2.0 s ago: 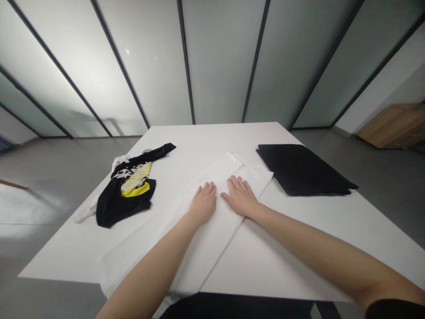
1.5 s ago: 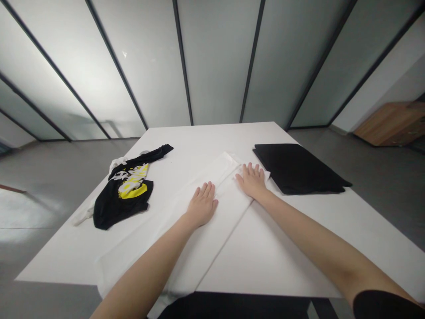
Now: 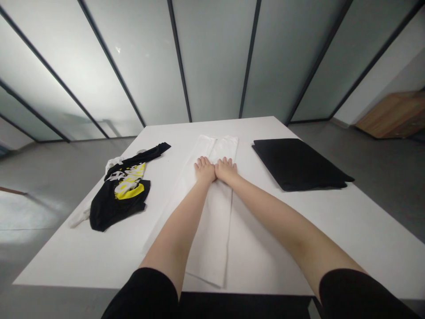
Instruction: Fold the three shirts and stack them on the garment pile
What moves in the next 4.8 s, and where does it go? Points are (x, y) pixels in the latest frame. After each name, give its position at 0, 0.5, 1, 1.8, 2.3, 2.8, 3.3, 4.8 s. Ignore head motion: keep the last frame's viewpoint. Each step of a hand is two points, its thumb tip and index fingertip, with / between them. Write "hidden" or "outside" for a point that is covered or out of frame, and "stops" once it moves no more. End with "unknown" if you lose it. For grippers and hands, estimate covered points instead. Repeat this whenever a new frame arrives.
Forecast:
white shirt: (209, 195) (211, 189) (210, 182) stops
left hand: (212, 165)/(206, 157) (202, 166)/(200, 158) (207, 173)/(200, 163) (210, 182)/(207, 173) (218, 236)/(211, 191) (209, 203)/(208, 191) (184, 183)/(185, 183) (185, 185)/(185, 186)
right hand: (216, 164)/(218, 161) (218, 162)/(219, 156) (216, 155)/(214, 152) (216, 177)/(212, 171) (216, 226)/(212, 188) (226, 214)/(220, 201) (238, 187)/(233, 187) (241, 187)/(241, 189)

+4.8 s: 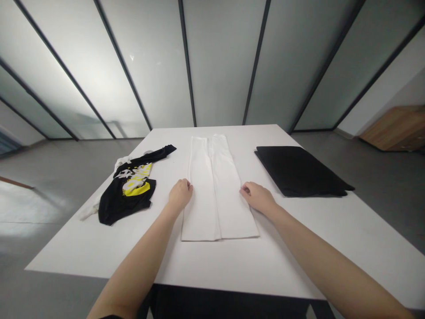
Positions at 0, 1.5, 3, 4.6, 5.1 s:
white shirt: (214, 184) (219, 210) (222, 233) (220, 222) (214, 155)
left hand: (189, 186)/(189, 187) (193, 208)/(196, 201) (193, 189)/(188, 190) (194, 148)/(195, 149) (178, 121)/(188, 123)
right hand: (242, 190)/(242, 193) (244, 209)/(237, 203) (242, 191)/(247, 189) (229, 149)/(231, 150) (241, 122)/(240, 126)

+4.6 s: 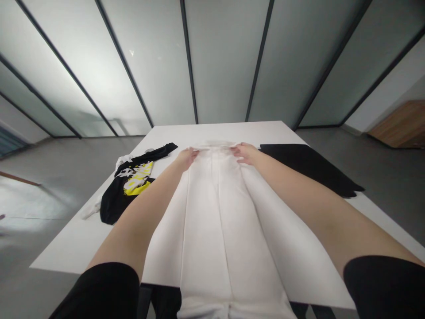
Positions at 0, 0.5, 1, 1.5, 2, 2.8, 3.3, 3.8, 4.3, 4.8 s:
white shirt: (222, 222) (216, 154) (216, 171) (217, 172) (218, 173) (217, 173) stops
left hand: (195, 146)/(197, 147) (179, 118)/(189, 121) (195, 177)/(191, 173) (195, 180)/(188, 172) (196, 182)/(192, 174) (193, 182)/(191, 175) (192, 185)/(187, 178) (195, 190)/(190, 188) (215, 198)/(215, 184) (210, 192)/(201, 180)
right hand: (232, 147)/(234, 148) (244, 118)/(244, 122) (239, 175)/(242, 171) (242, 181)/(239, 175) (240, 179)/(239, 178) (244, 178)/(241, 176) (242, 183)/(246, 184) (247, 193)/(252, 194) (227, 193)/(223, 182) (231, 188)/(231, 178)

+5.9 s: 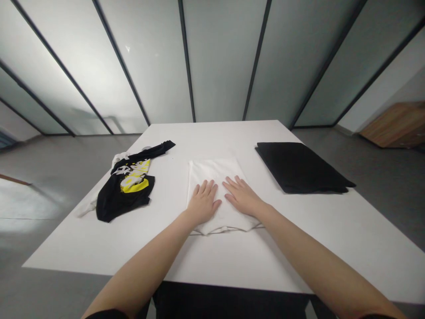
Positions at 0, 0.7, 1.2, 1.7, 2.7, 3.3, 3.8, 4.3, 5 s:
white shirt: (218, 194) (223, 227) (221, 226) (221, 226) (221, 226) (221, 226) (221, 226) (222, 220) (224, 212)
left hand: (220, 199)/(218, 188) (217, 200)/(218, 192) (213, 189)/(203, 177) (213, 187)/(209, 177) (195, 175)/(191, 178) (197, 174)/(193, 176) (198, 173)/(195, 180) (201, 169)/(198, 176) (199, 167)/(196, 172)
right hand: (225, 195)/(221, 184) (222, 199)/(219, 193) (222, 191)/(227, 179) (217, 191)/(216, 178) (241, 177)/(248, 184) (243, 179)/(249, 185) (242, 172)/(253, 177) (243, 169)/(248, 176) (244, 169)/(245, 171)

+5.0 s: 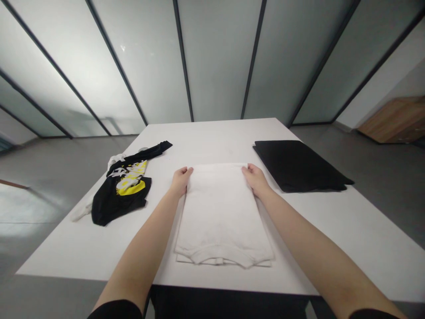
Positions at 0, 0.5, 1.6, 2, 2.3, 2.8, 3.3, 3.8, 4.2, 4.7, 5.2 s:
white shirt: (220, 213) (223, 207) (221, 209) (221, 209) (221, 209) (221, 209) (221, 209) (221, 209) (220, 211) (218, 192) (218, 192)
left hand: (195, 167)/(193, 172) (193, 170)/(194, 171) (209, 149)/(211, 148) unknown
right hand: (240, 168)/(242, 170) (240, 170)/(241, 163) (225, 147)/(218, 146) (219, 155)/(213, 154) (214, 164)/(209, 164) (218, 171)/(221, 163) (233, 174)/(233, 167) (244, 184)/(242, 176) (243, 198)/(252, 201) (243, 192)/(249, 196) (247, 211)/(260, 218)

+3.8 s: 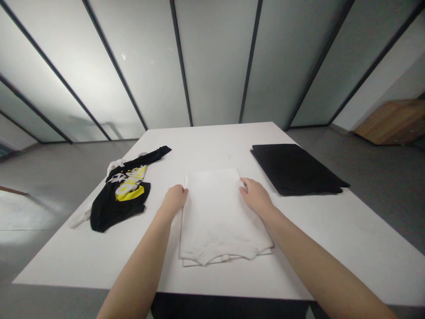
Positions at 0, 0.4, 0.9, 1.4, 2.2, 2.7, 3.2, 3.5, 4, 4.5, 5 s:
white shirt: (219, 215) (219, 216) (216, 197) (216, 197) (216, 199) (217, 199) (216, 200) (217, 199) (215, 200) (216, 200) (219, 222)
left hand: (185, 191)/(184, 197) (190, 203)/(183, 213) (190, 193)/(186, 201) (193, 222)/(175, 223) (195, 202)/(179, 222) (192, 226)/(178, 228) (191, 227)/(178, 224) (191, 234)/(178, 231) (191, 213)/(176, 216) (212, 199)/(209, 185) (212, 214)/(199, 220)
right hand: (242, 188)/(240, 180) (241, 203)/(251, 205) (242, 197)/(247, 201) (246, 216)/(259, 222) (243, 203)/(261, 215) (251, 217)/(262, 219) (252, 220)/(262, 219) (254, 225)/(266, 220) (227, 201)/(226, 186) (229, 196)/(231, 183) (234, 199)/(227, 187)

